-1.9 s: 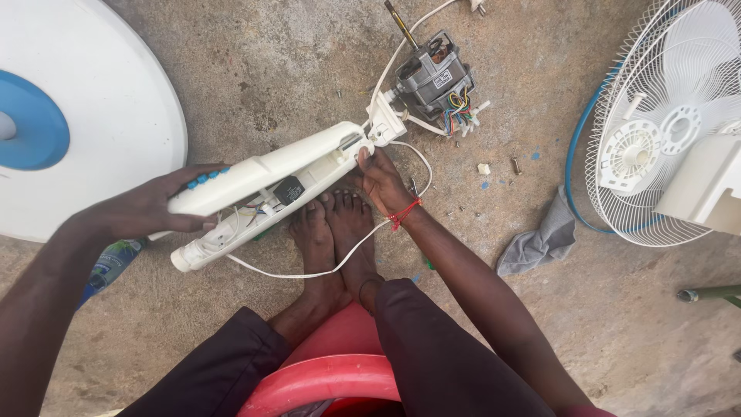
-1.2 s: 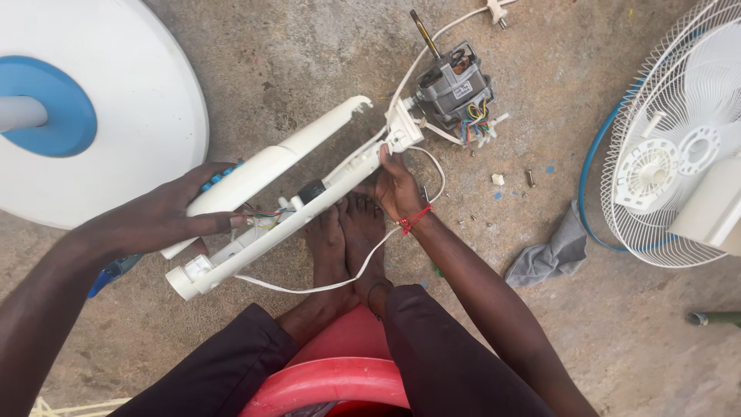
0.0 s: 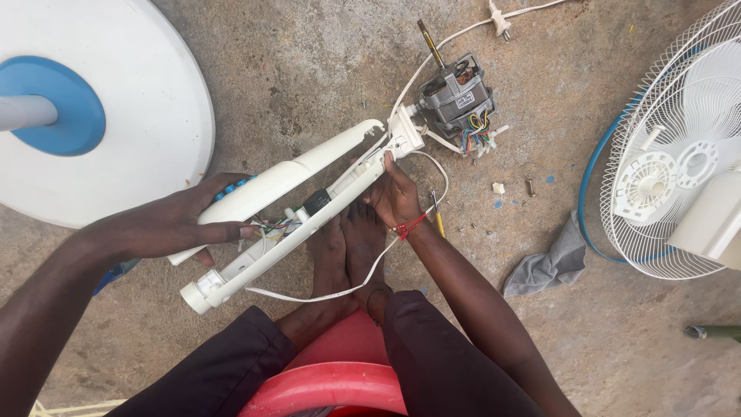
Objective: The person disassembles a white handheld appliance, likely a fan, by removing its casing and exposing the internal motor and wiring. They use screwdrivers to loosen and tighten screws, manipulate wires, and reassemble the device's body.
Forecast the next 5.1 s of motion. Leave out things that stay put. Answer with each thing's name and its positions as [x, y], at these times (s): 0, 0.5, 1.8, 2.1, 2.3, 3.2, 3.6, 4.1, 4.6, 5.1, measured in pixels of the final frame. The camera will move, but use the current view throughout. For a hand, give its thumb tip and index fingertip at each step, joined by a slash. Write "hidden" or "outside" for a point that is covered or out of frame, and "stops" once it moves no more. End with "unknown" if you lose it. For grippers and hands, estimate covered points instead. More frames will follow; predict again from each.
white fan casing cover with blue buttons: [276, 182] [272, 187] [265, 173] [269, 169] [271, 166] [264, 169] [274, 176] [286, 176] [297, 177] [295, 180]
white fan rear casing with wiring: [292, 235] [286, 225] [278, 203] [287, 198] [288, 196] [293, 204] [294, 209] [297, 204] [287, 202] [284, 211]
left hand: [259, 233]/[240, 186] [245, 238]/[242, 184] [225, 229]/[237, 160] [225, 220]/[241, 156] [223, 214]/[243, 146] [203, 199]/[248, 154] [218, 204]/[254, 166] [254, 240]/[267, 158] [372, 201]/[387, 138] [371, 184]/[388, 138]
right hand: [392, 154]/[369, 148] [391, 156]/[364, 151] [386, 156]/[356, 153] [377, 149]/[357, 141] [360, 151]/[356, 146] [351, 154]/[347, 148] [358, 161]/[349, 148] [355, 158]/[349, 152] [357, 164]/[350, 155] [361, 166]/[348, 157]

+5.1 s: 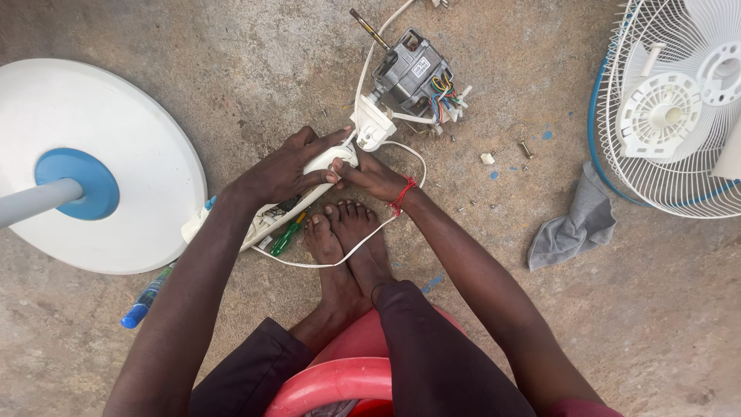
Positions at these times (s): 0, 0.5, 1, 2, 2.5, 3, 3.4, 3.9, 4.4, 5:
white fan casing cover with blue buttons: [269, 189] [255, 185] [245, 183] [276, 214] [294, 216] [287, 201] [283, 174] [283, 100] [292, 83] [289, 90]
white fan rear casing with wiring: [278, 219] [275, 206] [274, 208] [291, 223] [303, 224] [296, 210] [288, 184] [284, 118] [292, 102] [286, 110]
left hand: [339, 177]/[349, 130] [340, 181]/[340, 135] [346, 198]/[353, 134] [347, 198]/[349, 126] [344, 194]/[330, 91] [351, 188]/[331, 140] [343, 177]/[344, 117] [358, 124]/[370, 68] [381, 120]/[372, 41] [396, 123]/[380, 52]
right hand: [336, 163]/[329, 158] [342, 168]/[335, 153] [343, 170]/[337, 158] [345, 167]/[338, 168] [367, 158]/[346, 140] [358, 168]/[342, 135] [362, 160]/[346, 124] [374, 126]/[367, 85] [381, 117]/[379, 66] [383, 118]/[375, 72]

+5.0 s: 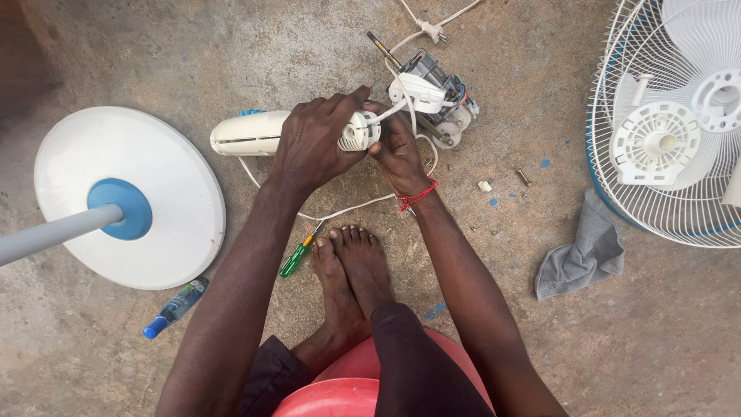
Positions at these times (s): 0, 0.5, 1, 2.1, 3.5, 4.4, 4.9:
white fan casing cover with blue buttons: [284, 129] [261, 122] [265, 126] [267, 131] [280, 137] [289, 114] [295, 121]
white fan rear casing with wiring: [284, 146] [263, 143] [268, 146] [270, 150] [292, 159] [286, 153] [298, 156]
left hand: [384, 152]/[365, 90] [361, 133]/[344, 94] [363, 142]/[346, 107] [363, 119]/[339, 82] [272, 177]/[282, 117] [278, 153]/[285, 102] [287, 161]/[291, 101]
right hand: [372, 148]/[366, 107] [362, 144]/[364, 136] [351, 149]/[351, 111] [343, 141]/[345, 92] [315, 194]/[309, 166] [312, 167]/[296, 139] [312, 144]/[324, 125]

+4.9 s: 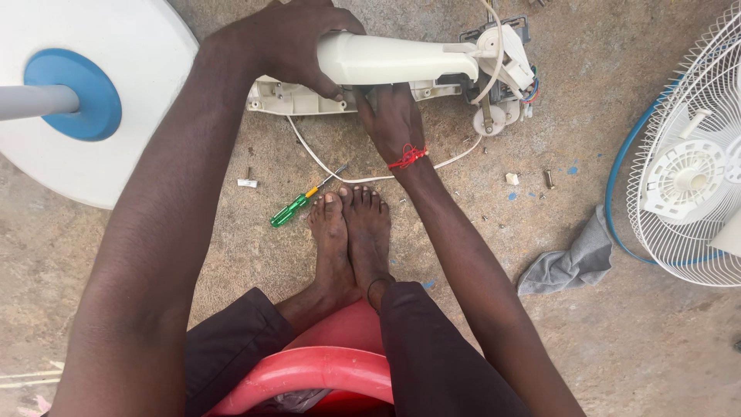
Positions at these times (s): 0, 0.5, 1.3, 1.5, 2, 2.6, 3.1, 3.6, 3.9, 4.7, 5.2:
white fan casing cover with blue buttons: [353, 59] [353, 48] [351, 43] [345, 37] [347, 32] [350, 36] [349, 39] [350, 53] [347, 52] [336, 80] [291, 113]
white fan rear casing with wiring: [339, 101] [342, 93] [347, 89] [349, 89] [350, 89] [349, 90] [344, 91] [352, 92] [364, 92] [360, 105] [332, 129]
gray fan motor with white bracket: [498, 64] [498, 64] [498, 64] [498, 64] [498, 64] [498, 64] [498, 64] [498, 64] [498, 64] [498, 64] [477, 58]
left hand: [332, 104]/[355, 33] [339, 95]/[350, 22] [332, 93]/[343, 7] [330, 91]/[341, 3] [337, 88]/outside [343, 87]/[342, 2] [345, 89]/[343, 4] [338, 103]/[344, 18] [336, 103]/[334, 15] [345, 132]/[317, 58] [303, 157]/[264, 97]
right hand: [355, 91]/[374, 74] [354, 88]/[383, 87] [361, 80]/[381, 69] [361, 80]/[376, 77] [358, 83]/[386, 84] [361, 77]/[384, 83] [361, 80]/[382, 73] [361, 96]/[384, 70] [406, 134]/[419, 131] [405, 131]/[414, 111] [419, 127]/[431, 100]

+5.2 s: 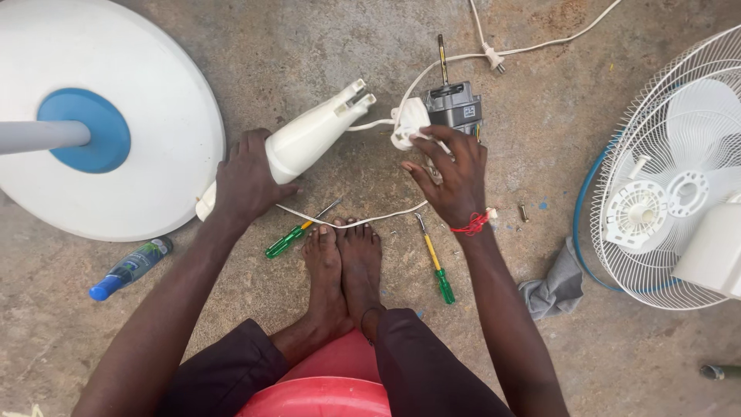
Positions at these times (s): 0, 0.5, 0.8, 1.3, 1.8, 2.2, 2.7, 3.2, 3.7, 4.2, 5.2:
white fan casing cover with blue buttons: [289, 152] [268, 178] [269, 200] [270, 202] [260, 187] [259, 191] [244, 170] [268, 205] [268, 200] [271, 202] [294, 214]
white fan rear casing with wiring: [327, 166] [302, 185] [270, 228] [285, 224] [285, 220] [281, 230] [278, 232] [282, 234] [282, 227] [285, 225] [302, 230]
gray fan motor with white bracket: [452, 110] [435, 115] stops
left hand: [299, 191]/[266, 137] [265, 221]/[246, 166] [263, 241]/[253, 180] [268, 244]/[257, 184] [269, 233]/[254, 174] [276, 228]/[258, 169] [265, 204]/[249, 139] [287, 240]/[282, 170] [283, 236]/[280, 168] [284, 240]/[283, 170] [300, 245]/[300, 171]
right hand: [406, 165]/[416, 143] [375, 176]/[382, 172] [362, 176]/[365, 154] [374, 177]/[364, 161] [370, 183]/[361, 168] [370, 174]/[356, 162] stops

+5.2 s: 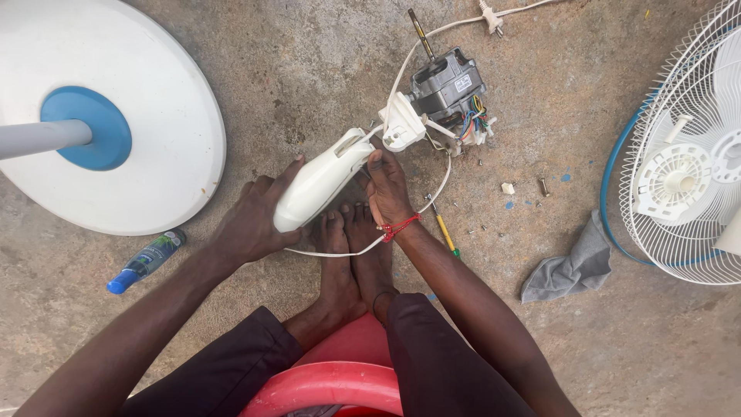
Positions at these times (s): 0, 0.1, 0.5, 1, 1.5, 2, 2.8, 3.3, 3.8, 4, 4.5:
white fan casing cover with blue buttons: [298, 204] [296, 201] [296, 197] [297, 198] [298, 197] [300, 194] [317, 196] [314, 187] [300, 186] [291, 187] [303, 176]
white fan rear casing with wiring: [308, 219] [307, 216] [310, 213] [311, 215] [314, 210] [317, 209] [332, 204] [327, 200] [299, 210] stops
left hand: [306, 236]/[301, 158] [300, 232]/[298, 154] [312, 237]/[300, 151] [316, 235]/[302, 151] [317, 234]/[303, 148] [317, 227]/[302, 147] [337, 218]/[303, 151] [349, 200]/[301, 144] [328, 198]/[310, 158] [315, 200]/[305, 159] [320, 205]/[303, 145]
right hand: [376, 155]/[362, 143] [376, 154]/[363, 138] [377, 154]/[365, 127] [373, 158]/[369, 126] [365, 157]/[367, 125] [364, 158]/[376, 124] [356, 142]/[357, 131] [347, 138]/[350, 133] [341, 151]/[337, 136] [342, 151]/[336, 139] [340, 147]/[334, 141]

